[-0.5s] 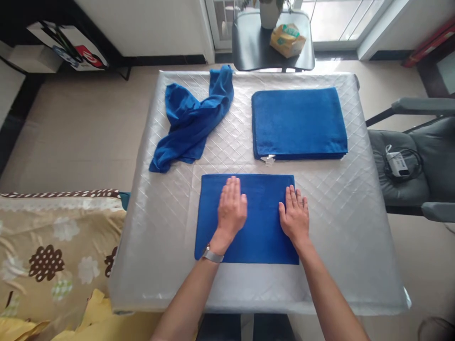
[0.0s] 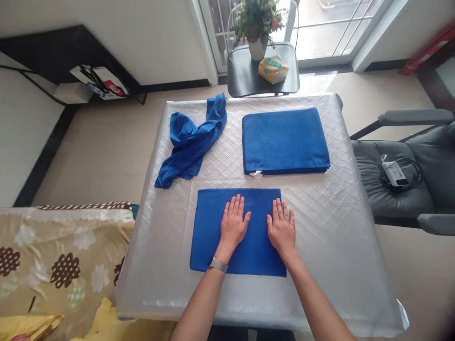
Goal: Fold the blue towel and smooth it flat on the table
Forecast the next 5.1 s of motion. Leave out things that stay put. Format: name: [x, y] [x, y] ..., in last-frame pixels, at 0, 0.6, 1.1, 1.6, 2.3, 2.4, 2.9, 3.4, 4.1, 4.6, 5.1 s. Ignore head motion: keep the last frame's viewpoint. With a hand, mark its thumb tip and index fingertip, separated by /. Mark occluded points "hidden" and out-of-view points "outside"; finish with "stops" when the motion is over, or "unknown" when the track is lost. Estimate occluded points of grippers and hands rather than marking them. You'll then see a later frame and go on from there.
left hand: [248, 212]/[244, 196] [207, 223]/[196, 207] [285, 206]/[281, 190] [214, 204]/[206, 188] [273, 226]/[267, 207] [259, 223]/[252, 205] [212, 227]/[201, 212] [275, 241]/[273, 221] [204, 249]/[196, 233] [270, 263]/[268, 242] [207, 264]/[197, 247]
right hand: [270, 216]/[274, 199] [269, 210]/[272, 193] [270, 210]/[271, 193] [270, 206]/[273, 190] [270, 223]/[273, 208] [270, 223]/[274, 207] [271, 224]/[275, 209] [271, 241]/[273, 225] [272, 251]/[276, 234] [274, 265]/[276, 248] [272, 265]/[274, 248]

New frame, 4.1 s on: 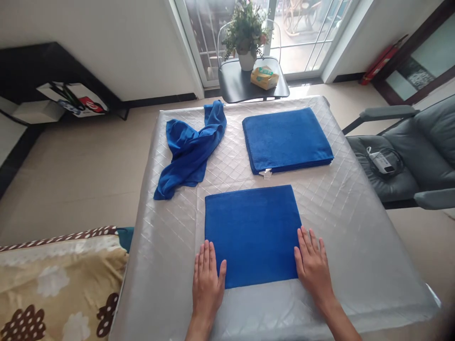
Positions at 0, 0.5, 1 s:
left hand: [223, 261]/[212, 243] [297, 264]/[291, 241] [228, 278]/[214, 259]
right hand: [297, 249]/[299, 230] [300, 265]/[301, 246] [299, 265]/[299, 245]

